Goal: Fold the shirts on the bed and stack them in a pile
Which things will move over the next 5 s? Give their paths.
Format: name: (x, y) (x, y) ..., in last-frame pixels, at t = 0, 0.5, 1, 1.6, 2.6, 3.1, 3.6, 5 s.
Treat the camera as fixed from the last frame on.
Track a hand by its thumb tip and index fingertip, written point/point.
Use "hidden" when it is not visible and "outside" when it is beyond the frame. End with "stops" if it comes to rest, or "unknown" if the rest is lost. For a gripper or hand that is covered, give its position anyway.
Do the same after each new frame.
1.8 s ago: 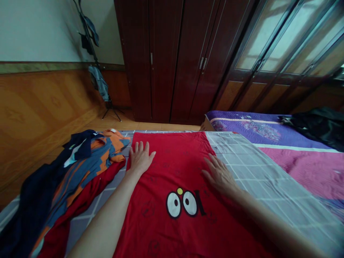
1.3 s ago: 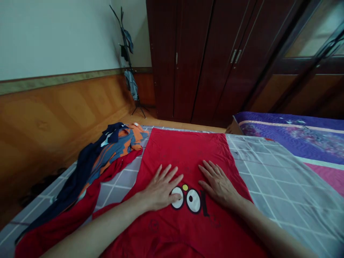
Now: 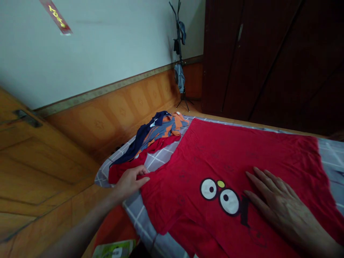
red T-shirt with cartoon eyes: (231, 176) (229, 175) (228, 174) (228, 174) (228, 174) (228, 174) (228, 174) (230, 184)
left hand: (149, 180)/(149, 180) (159, 173)/(158, 170) (153, 168)/(161, 164) (153, 154)/(155, 157) (161, 159)/(161, 158) (161, 163)/(168, 157) (164, 168)/(168, 158) (153, 193)/(153, 195)
right hand: (249, 196)/(244, 177) (252, 198)/(245, 185) (251, 198)/(244, 187) (255, 200)/(243, 190) (253, 198)/(243, 184) unknown

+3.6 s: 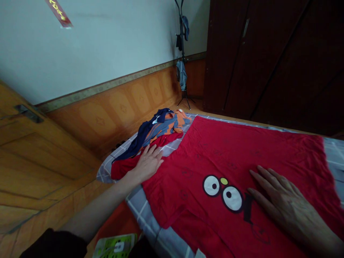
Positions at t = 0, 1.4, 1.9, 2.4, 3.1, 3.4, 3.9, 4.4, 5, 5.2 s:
red T-shirt with cartoon eyes: (232, 173) (235, 182) (233, 178) stops
left hand: (167, 165)/(171, 155) (157, 189)/(157, 191) (151, 175)/(146, 175) (165, 181)/(171, 182) (168, 166)/(177, 159) (180, 161)/(178, 161) (177, 166)/(176, 164) (163, 204)/(160, 203) (184, 191)/(186, 165) (186, 177)/(187, 157)

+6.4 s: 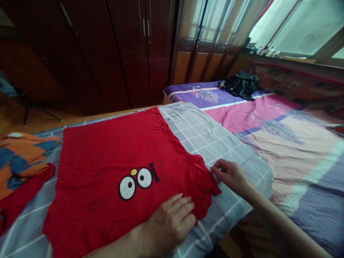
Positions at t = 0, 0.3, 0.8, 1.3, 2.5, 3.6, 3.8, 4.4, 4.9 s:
left hand: (190, 226)/(196, 219) (191, 228)/(193, 219) (189, 230)/(189, 234) (192, 249)/(202, 237) (192, 249)/(200, 235) (154, 170)/(159, 163) (164, 184)/(172, 174) (179, 202)/(181, 198) (179, 205)/(179, 208)
right hand: (211, 169)/(213, 175) (213, 191)/(215, 187) (228, 180)/(220, 175) (222, 180)/(221, 179) (199, 161)/(199, 157) (178, 198)/(163, 185) (190, 201)/(178, 183) (200, 185)/(195, 182) (172, 156)/(174, 158)

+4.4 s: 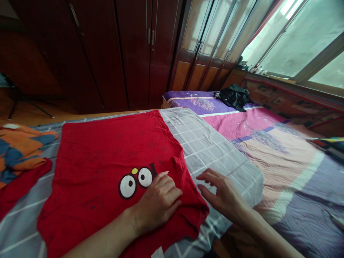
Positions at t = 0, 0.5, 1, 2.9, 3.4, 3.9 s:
left hand: (180, 200)/(182, 197) (181, 203)/(179, 207) (182, 205)/(179, 209) (167, 196)/(168, 196) (175, 197)/(171, 198) (173, 198)/(173, 200)
right hand: (200, 184)/(195, 182) (173, 157)/(175, 159) (176, 158)/(174, 159) unknown

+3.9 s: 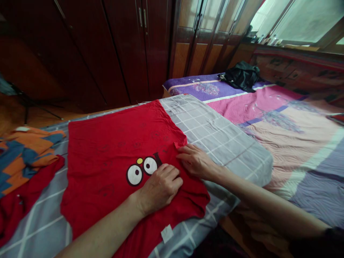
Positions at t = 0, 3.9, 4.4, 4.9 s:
red T-shirt with cartoon eyes: (133, 158) (143, 155) stops
right hand: (184, 160)/(175, 158) (141, 113)/(141, 108) (72, 142)/(79, 129) (164, 113)/(166, 106)

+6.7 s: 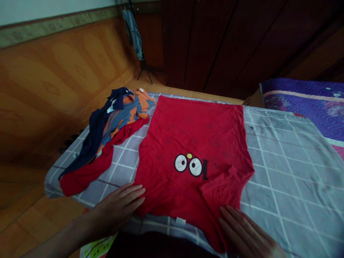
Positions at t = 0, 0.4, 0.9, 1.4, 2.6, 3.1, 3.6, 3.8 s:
red T-shirt with cartoon eyes: (192, 152) (192, 153) (192, 165) (191, 171) (194, 151) (193, 148) (193, 146) (194, 145)
left hand: (128, 210)/(144, 203) (130, 198)/(146, 196) (111, 216)/(133, 219) (129, 182)/(140, 175) (173, 117)/(172, 117) (174, 118)/(172, 117) (161, 132)/(157, 127) (154, 142)/(151, 135)
right hand: (239, 245)/(217, 225) (235, 236)/(218, 221) outside unknown

